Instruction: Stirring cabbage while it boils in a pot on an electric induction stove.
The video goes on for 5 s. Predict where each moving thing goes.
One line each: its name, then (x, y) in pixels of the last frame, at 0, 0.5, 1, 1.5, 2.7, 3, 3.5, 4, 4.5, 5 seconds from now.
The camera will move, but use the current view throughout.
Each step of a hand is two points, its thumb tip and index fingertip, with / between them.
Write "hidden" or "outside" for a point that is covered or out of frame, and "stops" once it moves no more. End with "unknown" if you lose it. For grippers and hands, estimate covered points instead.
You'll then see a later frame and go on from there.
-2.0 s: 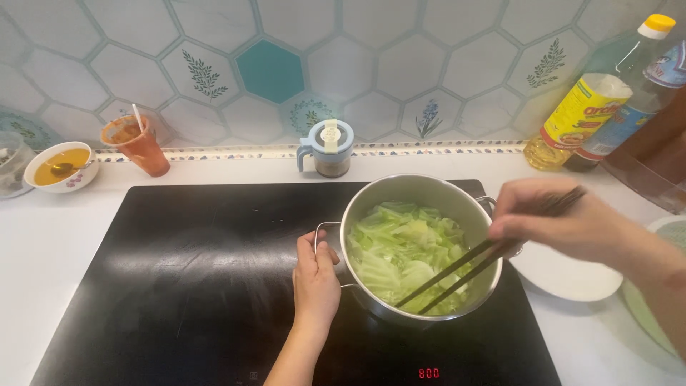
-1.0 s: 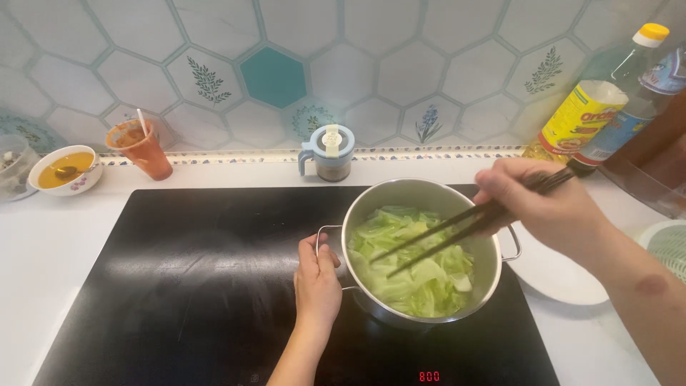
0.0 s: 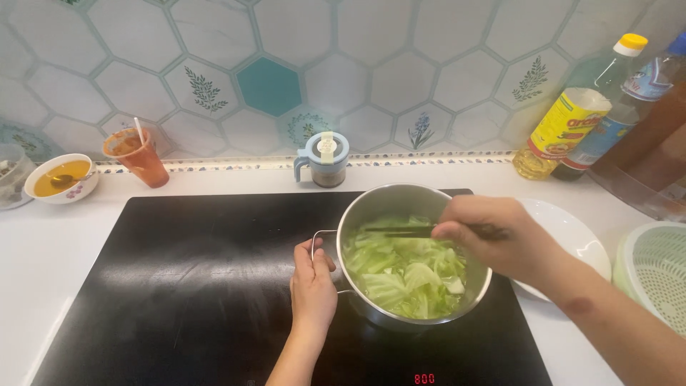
pair of dark wooden chopsticks: (437, 232) (467, 231) (478, 237) (488, 237) (505, 229) (480, 232) (434, 234) (443, 250) (463, 253) (488, 206)
right hand: (436, 239)/(444, 233) (451, 217)/(458, 223) (455, 209)/(461, 222) (470, 199)/(468, 207) (500, 209)/(499, 225) (479, 216)/(484, 227) (436, 225)/(436, 233) (450, 236)/(448, 241) (475, 236)/(474, 242) (505, 186)/(498, 198)

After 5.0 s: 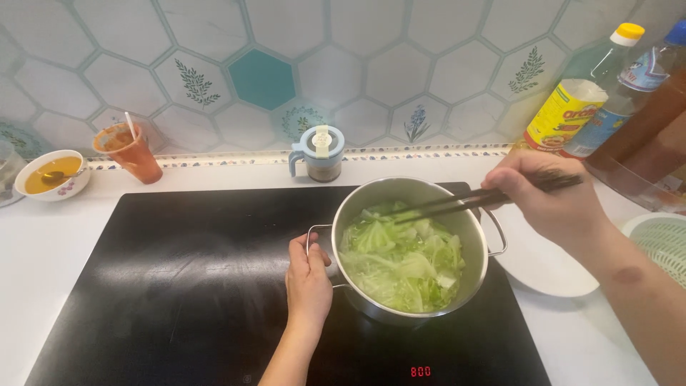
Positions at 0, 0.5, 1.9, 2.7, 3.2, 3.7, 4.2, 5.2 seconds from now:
pair of dark wooden chopsticks: (481, 198) (467, 208) (468, 245) (443, 247) (449, 215) (460, 202) (477, 203) (502, 207)
right hand: (498, 177)/(491, 190) (465, 219)/(467, 219) (474, 239)/(476, 236) (446, 231)/(450, 233) (453, 202)/(455, 208) (464, 200)/(465, 201) (474, 199)/(482, 203) (503, 167)/(498, 188)

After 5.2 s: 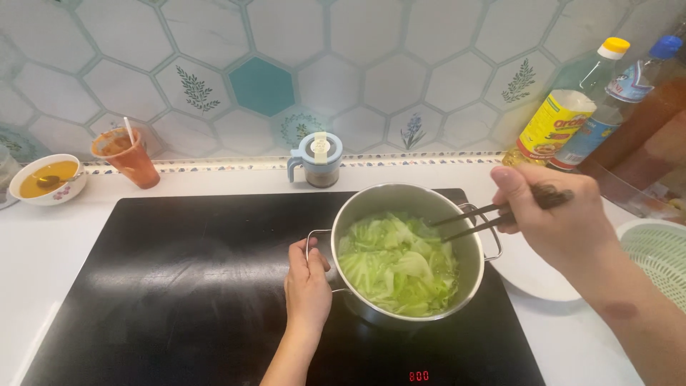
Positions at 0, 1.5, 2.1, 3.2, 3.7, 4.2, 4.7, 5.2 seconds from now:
pair of dark wooden chopsticks: (499, 213) (464, 238) (467, 238) (475, 228) (440, 247) (419, 255) (460, 246) (469, 248)
right hand: (500, 174)/(495, 194) (475, 218)/(470, 230) (480, 229)/(473, 231) (485, 209)/(477, 217) (438, 260)/(442, 253) (417, 279)/(423, 270) (453, 250)/(465, 248) (443, 226)/(451, 235)

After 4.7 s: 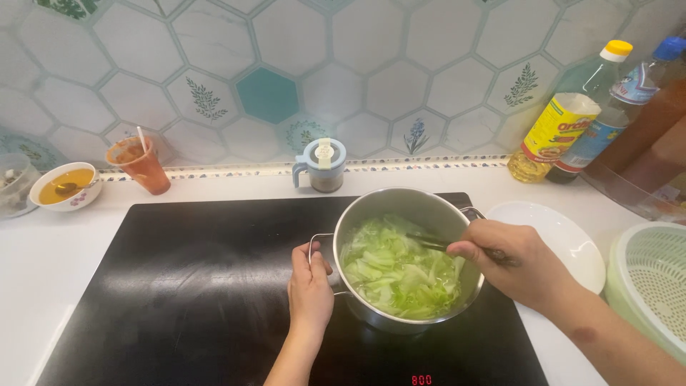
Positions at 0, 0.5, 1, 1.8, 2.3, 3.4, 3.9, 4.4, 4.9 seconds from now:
pair of dark wooden chopsticks: (461, 248) (470, 250) (472, 257) (442, 249) (447, 234) (477, 254) (500, 235) (495, 219) (471, 243)
right hand: (454, 252)/(466, 250) (443, 228)/(452, 238) (455, 223)/(466, 248) (446, 236)/(443, 241) (459, 210)/(452, 225) (458, 223)/(464, 237) (507, 210)/(510, 216) (498, 195)/(501, 202) (468, 226)/(470, 234)

